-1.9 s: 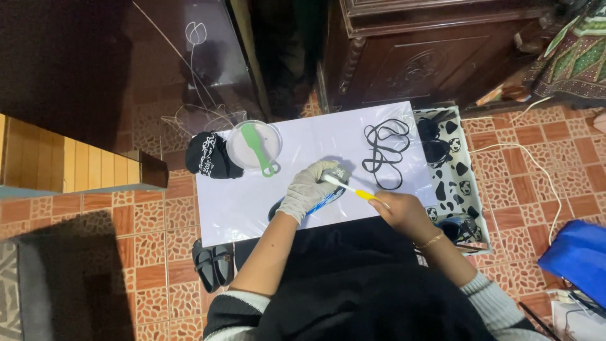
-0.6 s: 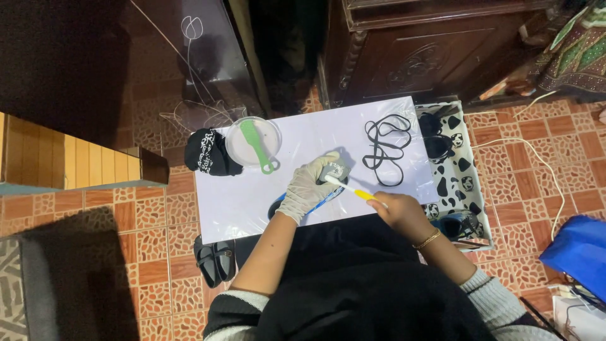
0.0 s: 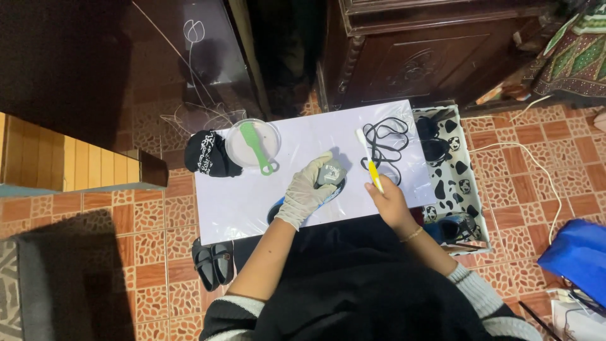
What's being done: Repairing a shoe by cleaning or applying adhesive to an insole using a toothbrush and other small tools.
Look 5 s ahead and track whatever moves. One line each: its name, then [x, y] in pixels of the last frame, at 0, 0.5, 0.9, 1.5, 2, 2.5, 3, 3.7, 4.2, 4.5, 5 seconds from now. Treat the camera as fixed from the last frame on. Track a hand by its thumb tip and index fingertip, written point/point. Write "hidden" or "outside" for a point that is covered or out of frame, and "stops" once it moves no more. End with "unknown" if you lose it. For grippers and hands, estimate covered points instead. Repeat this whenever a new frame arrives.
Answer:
yellow and white toothbrush: [371, 164] [333, 138] [330, 151] [317, 158] [323, 158] [325, 154] [333, 143] [331, 138] stops
left hand: [333, 190]/[330, 157] [326, 168]/[320, 159] [314, 161]/[313, 160] [314, 161]/[315, 163] stops
right hand: [368, 184]/[369, 187] [330, 163]/[332, 157] [323, 173]/[330, 172] [321, 170]/[331, 172] [323, 174]/[331, 169] [325, 165]/[332, 165] [325, 164]/[336, 165] [323, 167]/[326, 159] stops

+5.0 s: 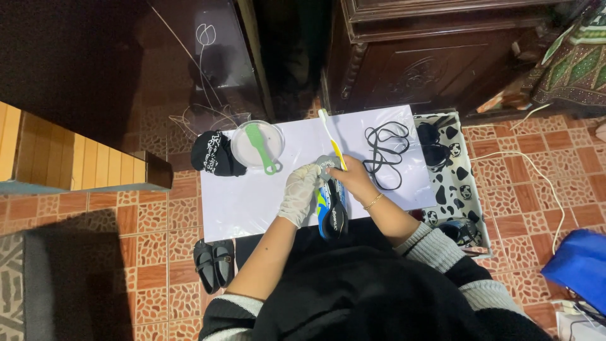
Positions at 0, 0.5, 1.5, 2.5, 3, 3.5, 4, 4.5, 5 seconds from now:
blue and black soccer shoe: [330, 200] [330, 200] [334, 201] [330, 200] [325, 199] [324, 197] [319, 195] stops
yellow and white toothbrush: [334, 143] [336, 143] [340, 142] [344, 144] [358, 180] [372, 157] [350, 186] [351, 192] [322, 162]
left hand: [317, 167]/[319, 169] [321, 166]/[322, 167] [343, 176]/[315, 146] [314, 169]/[314, 158] [334, 171]/[340, 172] [330, 170]/[324, 180] [319, 173]/[325, 172] [315, 187]/[322, 176] [318, 196]/[305, 170]
right hand: [327, 172]/[330, 167] [332, 170]/[335, 169] [338, 160]/[339, 171] [340, 161]/[343, 173] [370, 181]/[370, 183] [380, 165]/[381, 168] [360, 189]/[364, 202] [360, 194]/[363, 206] [328, 181]/[325, 171]

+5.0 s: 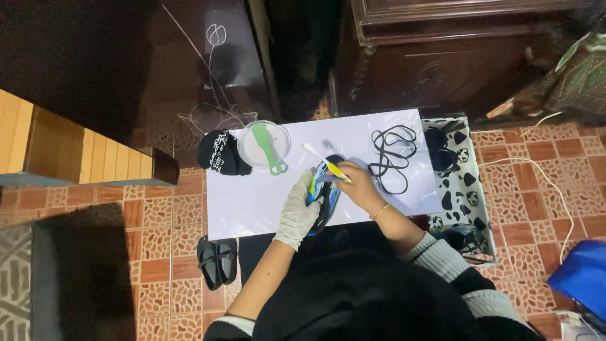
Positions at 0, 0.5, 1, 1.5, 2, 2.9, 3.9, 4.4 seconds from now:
blue and black soccer shoe: [325, 194] [325, 197] [324, 192] [327, 194] [329, 194] [325, 177] stops
yellow and white toothbrush: [329, 164] [321, 192] [335, 180] [323, 179] [328, 164] [367, 174] [361, 171] [335, 197]
left hand: [323, 198]/[311, 171] [315, 188]/[315, 175] [325, 184]/[320, 176] [323, 194]/[326, 186] [335, 189]/[328, 175] [319, 202]/[309, 168] [312, 205]/[317, 180] [299, 189]/[299, 170]
right hand: [334, 182]/[331, 173] [339, 193]/[331, 191] [336, 191]/[335, 179] [328, 194]/[336, 178] [336, 188]/[343, 177] [374, 191]/[369, 173] [369, 185]/[362, 172] [349, 207]/[336, 195]

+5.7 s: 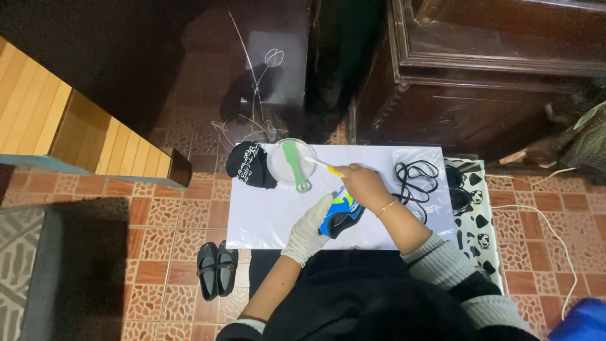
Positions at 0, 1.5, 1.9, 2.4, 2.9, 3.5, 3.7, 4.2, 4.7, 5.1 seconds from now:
yellow and white toothbrush: [330, 169] [366, 223] [384, 208] [373, 204] [369, 205] [380, 204] [395, 193] [386, 200] [389, 197] [383, 196]
left hand: [337, 229]/[326, 196] [334, 227]/[333, 201] [338, 220]/[331, 197] [327, 225]/[333, 198] [325, 228]/[332, 201] [325, 229]/[328, 207] [332, 205]/[329, 209] [334, 208]/[328, 212] [330, 226]/[322, 193] [334, 227]/[325, 191]
right hand: [346, 176]/[338, 166] [379, 237]/[371, 226] [391, 226]/[388, 217] [376, 220]/[374, 208] [384, 224]/[378, 215] [390, 220]/[384, 205] [399, 210]/[397, 193] [391, 218]/[386, 201] [394, 212]/[389, 204] [388, 213]/[382, 196]

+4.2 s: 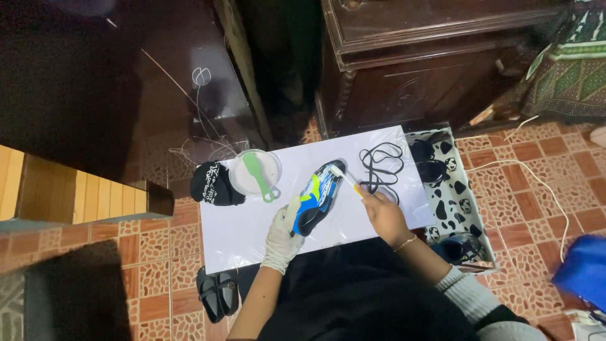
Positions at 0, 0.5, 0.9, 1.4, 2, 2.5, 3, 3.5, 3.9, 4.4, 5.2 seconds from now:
blue and black soccer shoe: [317, 197] [315, 194] [313, 194] [313, 193] [309, 195] [300, 190] [306, 193] [307, 193] [306, 194] [310, 195] [318, 188]
yellow and white toothbrush: [356, 187] [359, 183] [353, 183] [356, 186] [354, 189] [352, 189] [334, 211] [338, 204] [339, 197] [338, 190] [334, 213]
left hand: [304, 208]/[301, 212] [306, 226]/[292, 195] [310, 226]/[293, 193] [310, 226]/[292, 193] [307, 220]/[288, 200] [294, 211]/[290, 213] [297, 207]/[296, 211] [306, 213]/[292, 201] [306, 212]/[292, 201] [309, 215]/[292, 198] [299, 199]/[298, 195]
right hand: [364, 203]/[356, 188] [366, 197]/[360, 190] [361, 198]/[352, 184] [365, 202]/[358, 195] [361, 205]/[357, 203] [361, 205]/[353, 196] [345, 224]/[334, 211] [352, 216]/[339, 204] [354, 210]/[343, 198] [354, 206]/[341, 192] [347, 228]/[336, 216]

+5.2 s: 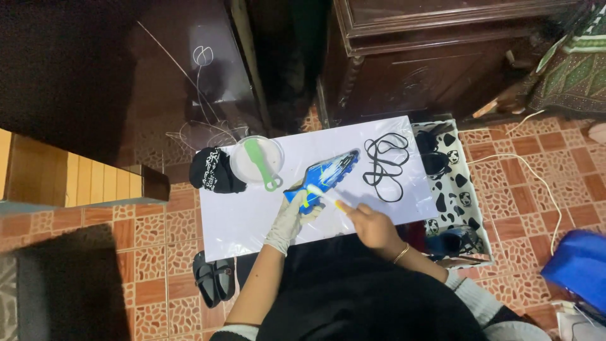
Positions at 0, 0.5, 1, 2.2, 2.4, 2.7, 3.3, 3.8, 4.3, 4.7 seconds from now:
blue and black soccer shoe: [321, 177] [319, 178] [317, 177] [319, 177] [328, 181] [335, 188] [319, 180] stops
yellow and white toothbrush: [337, 203] [337, 201] [346, 198] [338, 188] [334, 205] [358, 193] [357, 189] [331, 211] [345, 192] [338, 194]
left hand: [301, 188]/[300, 184] [296, 187]/[299, 191] [294, 184]/[305, 192] [314, 192]/[303, 188] [312, 191]/[302, 183] [306, 185]/[303, 183] [322, 209]/[288, 182] [322, 211]/[291, 185] stops
right hand: [350, 218]/[339, 206] [347, 214]/[341, 207] [357, 212]/[349, 202] [350, 200]/[339, 187] [347, 214]/[336, 203] [367, 207]/[359, 191] [367, 202]/[364, 199] [348, 219]/[333, 208] [362, 204]/[349, 191] [352, 206]/[342, 191]

